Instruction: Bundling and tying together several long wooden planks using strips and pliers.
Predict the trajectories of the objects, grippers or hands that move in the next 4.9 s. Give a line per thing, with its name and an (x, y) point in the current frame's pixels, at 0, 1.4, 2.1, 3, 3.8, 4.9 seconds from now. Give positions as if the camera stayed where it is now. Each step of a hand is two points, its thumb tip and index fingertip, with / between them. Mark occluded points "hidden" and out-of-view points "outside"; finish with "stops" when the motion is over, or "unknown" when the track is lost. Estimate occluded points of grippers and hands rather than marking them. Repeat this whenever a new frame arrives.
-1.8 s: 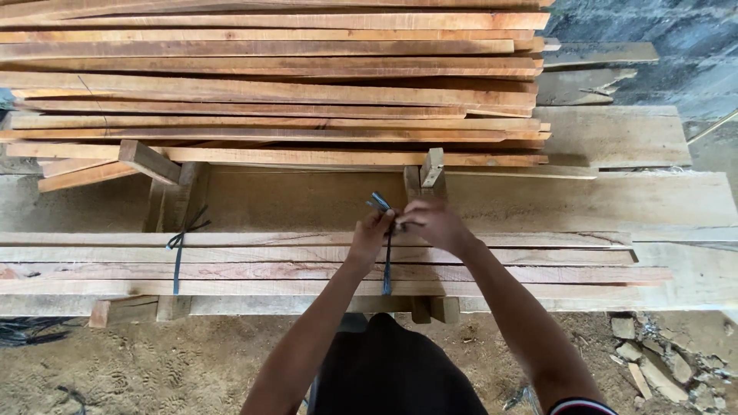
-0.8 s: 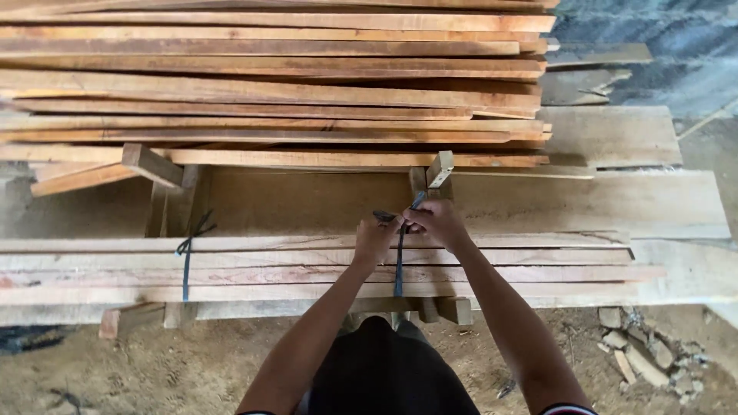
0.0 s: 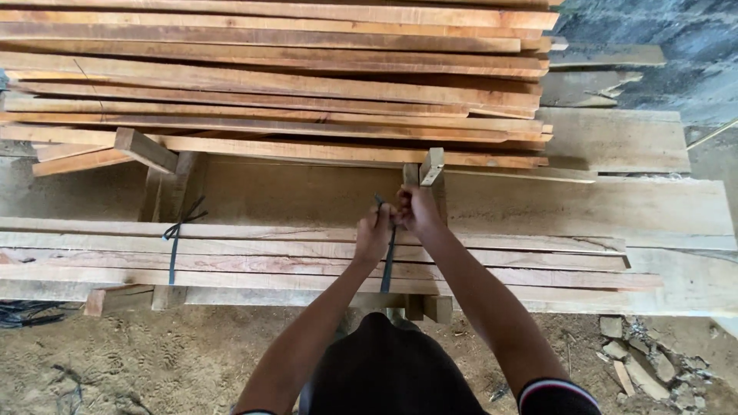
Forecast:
black tying strip: (392, 240) (387, 255) (383, 249) stops
left hand: (383, 206)/(395, 215) (386, 238)/(397, 250) (383, 232)/(385, 255) (376, 213)/(379, 231) (373, 234)/(377, 251) (375, 232)/(377, 252)
right hand: (404, 186)/(403, 194) (370, 196)/(376, 209) (378, 189)/(380, 205) (383, 182)/(383, 200) (369, 205)/(374, 215) (363, 201)/(370, 215)

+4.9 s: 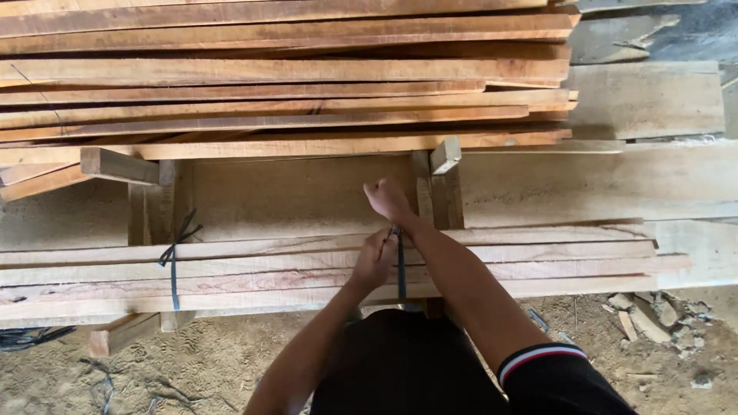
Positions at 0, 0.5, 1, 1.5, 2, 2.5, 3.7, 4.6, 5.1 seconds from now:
left hand: (392, 232)/(396, 252) (385, 220)/(389, 243) (399, 239)/(407, 245) (389, 231)/(391, 251) (393, 230)/(393, 247) (398, 206)/(391, 202) (389, 218)/(381, 225) (397, 213)/(389, 215) (397, 224)/(394, 211)
right hand: (372, 189)/(380, 203) (376, 175)/(382, 190) (400, 173)/(404, 190) (372, 185)/(378, 201) (378, 177)/(384, 189) (435, 207)/(433, 205) (399, 241)/(394, 229) (414, 230)/(398, 216) (398, 194)/(382, 166)

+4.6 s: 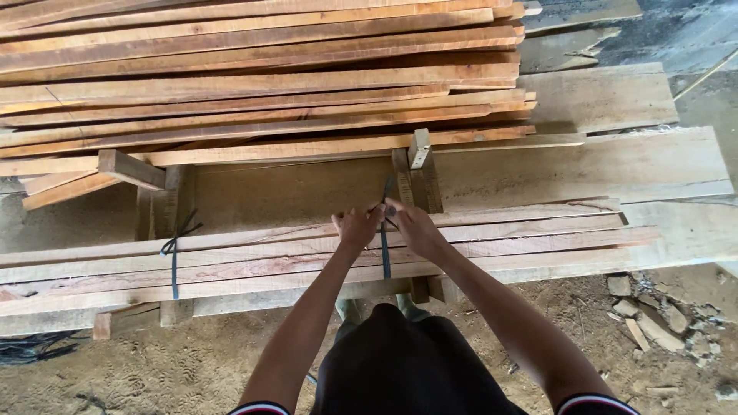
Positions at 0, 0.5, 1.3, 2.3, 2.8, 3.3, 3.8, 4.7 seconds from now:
left hand: (385, 208)/(379, 213) (387, 220)/(384, 209) (388, 216)/(382, 213) (383, 218)/(380, 211) (383, 224)/(371, 208) (372, 217)/(371, 213) (386, 220)/(381, 212) (381, 221)/(380, 219)
right hand: (397, 212)/(384, 204) (384, 184)/(369, 160) (391, 219)/(386, 210) (391, 214)/(386, 214) (391, 220)/(384, 213) (388, 213)/(383, 211) (388, 215)/(384, 216) (388, 212)/(389, 221)

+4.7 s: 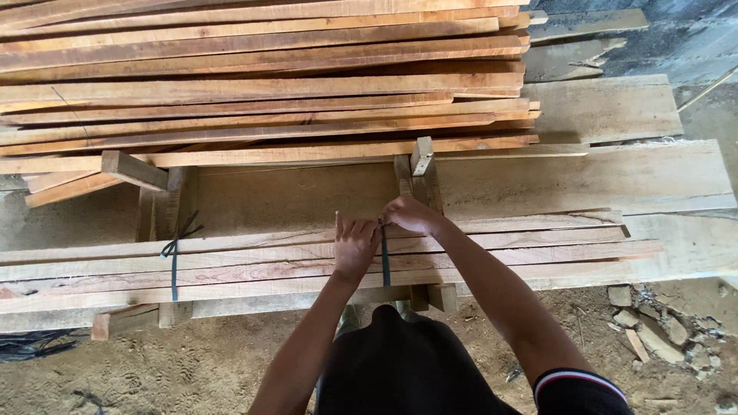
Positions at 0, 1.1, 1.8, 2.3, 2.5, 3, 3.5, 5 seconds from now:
right hand: (384, 219)/(385, 228) (384, 213)/(390, 211) (388, 204)/(394, 205) (385, 197)/(393, 212) (386, 185)/(386, 201) (391, 183)/(396, 197) (380, 176)/(376, 187) (386, 193)/(391, 207)

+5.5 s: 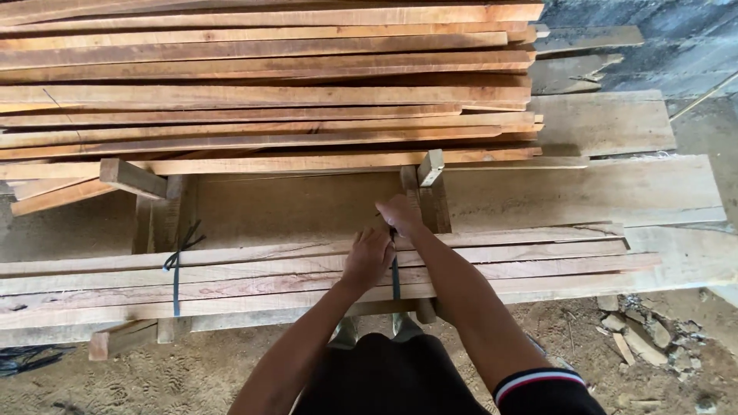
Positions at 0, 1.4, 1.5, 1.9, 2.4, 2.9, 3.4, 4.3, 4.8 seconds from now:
bundle of pale wooden planks: (314, 273) (310, 259) (313, 260) (311, 261) (310, 260) (314, 256) (319, 244) (314, 222) (306, 230)
black tying strip: (393, 251) (403, 211) (410, 217) (417, 228) (419, 228) (418, 218) (422, 210) hidden hidden
left hand: (393, 246)/(389, 250) (254, 262)/(241, 234) (262, 275)/(243, 243) (267, 309)/(246, 259) (250, 292)/(250, 257) (238, 269)/(248, 252) (245, 274)/(254, 227) (243, 241)/(257, 202) (262, 257)/(261, 211)
right hand: (376, 206)/(385, 216) (404, 247)/(409, 219) (400, 255)/(413, 226) (406, 294)/(417, 245) (413, 258)/(411, 243) (415, 271)/(404, 240) (428, 258)/(414, 220) (407, 245)/(401, 196) (397, 242)/(398, 203)

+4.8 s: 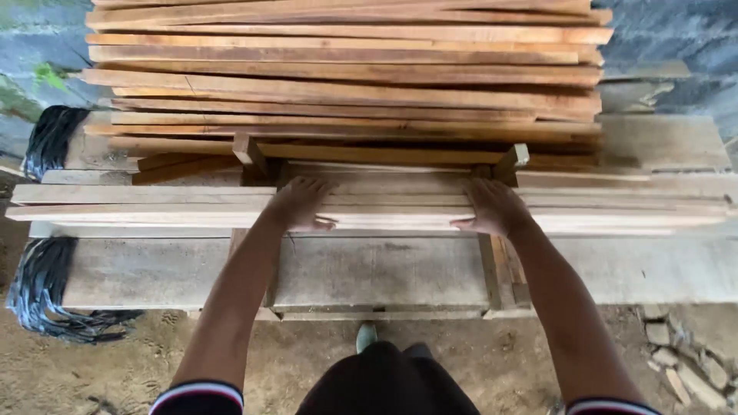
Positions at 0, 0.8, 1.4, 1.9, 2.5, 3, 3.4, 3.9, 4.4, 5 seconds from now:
bundle of pale wooden planks: (375, 204) (369, 203) (379, 205) (377, 207) (372, 212) (376, 207) (376, 222) (368, 214) (372, 209) (375, 220)
black tying strip: hidden hidden hidden (460, 208) (448, 210) (445, 205) (442, 219) (439, 210) (440, 207) (442, 216)
left hand: (330, 228)/(334, 186) (344, 221)/(329, 190) (379, 226)/(367, 187) (432, 226)/(426, 183) (427, 229)/(418, 189) (509, 224)/(514, 187) (515, 234)/(513, 199) (510, 226)/(511, 191) (513, 225)/(516, 191) (512, 232)/(507, 197)
right hand: (456, 220)/(461, 182) (443, 221)/(464, 192) (446, 225)/(463, 193) (500, 228)/(506, 193) (561, 227)/(588, 199) (560, 223)/(586, 196) (598, 232)/(609, 198) (609, 232)/(593, 194) (605, 231)/(594, 200) (542, 230)/(562, 198)

